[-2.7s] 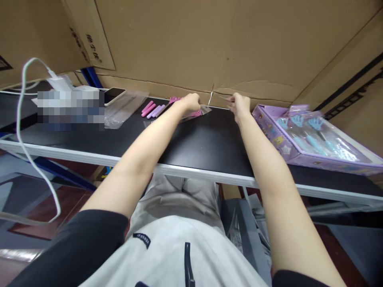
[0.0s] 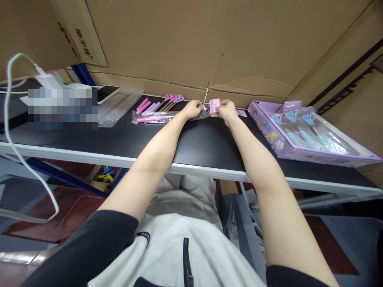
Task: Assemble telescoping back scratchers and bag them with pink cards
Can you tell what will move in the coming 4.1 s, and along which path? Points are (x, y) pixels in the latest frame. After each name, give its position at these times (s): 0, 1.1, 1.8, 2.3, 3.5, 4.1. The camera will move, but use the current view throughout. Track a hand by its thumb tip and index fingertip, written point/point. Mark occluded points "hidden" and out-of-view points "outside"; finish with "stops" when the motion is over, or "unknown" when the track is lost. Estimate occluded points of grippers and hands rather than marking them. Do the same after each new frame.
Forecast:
left hand: (203, 106)/(202, 110) (198, 104)/(199, 108) (202, 105)/(201, 107) (201, 105)/(202, 108) (207, 121)/(209, 109) (209, 121)/(210, 108)
right hand: (213, 110)/(218, 103) (211, 110)/(209, 103) (213, 112)/(210, 104) (208, 111)/(210, 106) (205, 110)/(214, 107) (210, 106)/(215, 106)

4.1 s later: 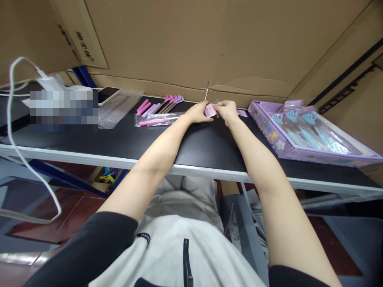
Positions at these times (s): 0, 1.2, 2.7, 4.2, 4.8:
pink back scratcher in clear bag: (172, 119) (175, 118) (166, 88) (171, 87) (174, 97)
small pink card: (210, 110) (211, 107) (137, 48) (136, 69) (150, 81)
left hand: (209, 121)/(210, 109) (209, 114)/(203, 101) (161, 67)/(161, 77) (165, 79)/(158, 83) (170, 93)/(164, 91)
right hand: (210, 106)/(215, 107) (214, 108)/(215, 108) (179, 126)/(186, 121) (196, 105)/(201, 105) (192, 118)/(188, 103)

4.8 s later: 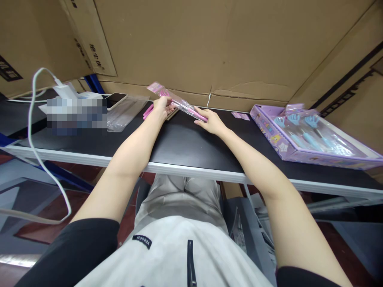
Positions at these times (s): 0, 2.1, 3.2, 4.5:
pink back scratcher in clear bag: (178, 102) (294, 128) (285, 131) (285, 131)
small pink card: (156, 88) (273, 114) (270, 114) hidden
left hand: (175, 98)/(169, 97) (192, 111)/(189, 112) (146, 118)/(151, 116) (151, 114)/(153, 111)
right hand: (195, 122)/(191, 108) (281, 133)/(290, 134) (186, 116)/(183, 113) (164, 113)/(160, 108)

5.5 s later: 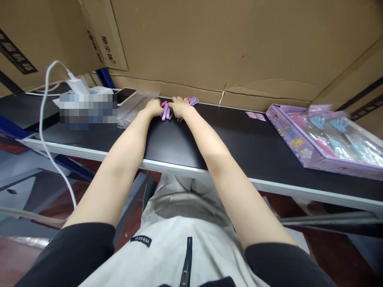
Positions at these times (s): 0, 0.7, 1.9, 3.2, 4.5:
telescoping rod with pink claw: hidden (183, 94) (237, 111) (242, 117) (231, 111)
pink handle grip: (163, 104) hidden (197, 106) (206, 111) (196, 105)
left hand: (160, 113)/(160, 108) (168, 111)/(166, 103) (192, 107)/(193, 107) (201, 112)/(198, 114) (181, 75)/(184, 78)
right hand: (175, 109)/(170, 110) (181, 100)/(177, 97) (222, 108)/(223, 111) (218, 113)/(216, 117) (221, 110)/(218, 114)

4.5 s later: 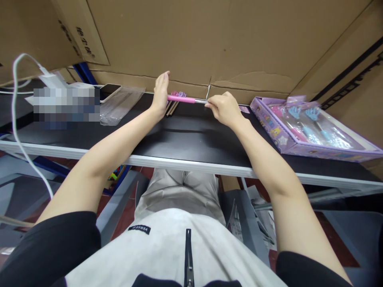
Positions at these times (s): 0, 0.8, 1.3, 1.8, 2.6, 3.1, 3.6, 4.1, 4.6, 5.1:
telescoping rod with pink claw: (215, 104) (213, 104) (203, 104) (197, 109) stops
pink handle grip: (181, 99) (184, 99) (193, 120) (196, 121) stops
left hand: (163, 68)/(169, 72) (185, 79)/(183, 82) (200, 114)/(198, 119) (198, 117)/(197, 120) (157, 101)/(157, 100) (160, 102)/(159, 109) unknown
right hand: (205, 103)/(204, 107) (205, 104)/(202, 106) (208, 103)/(200, 95) (209, 115)/(205, 114) stops

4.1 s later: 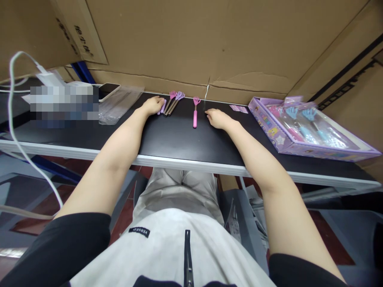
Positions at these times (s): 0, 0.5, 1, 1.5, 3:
telescoping rod with pink claw: (196, 107) (196, 107) (196, 107) (188, 106) (212, 98)
pink handle grip: (195, 119) (195, 119) (196, 120) (188, 118) (192, 109)
left hand: (164, 100)/(165, 104) (166, 99)/(168, 103) (196, 119)/(200, 117) (188, 119)/(191, 118) (198, 110)/(194, 111)
right hand: (208, 116)/(204, 113) (208, 116)/(204, 113) (208, 116)/(204, 113) (208, 116)/(204, 113) (210, 88)/(208, 99)

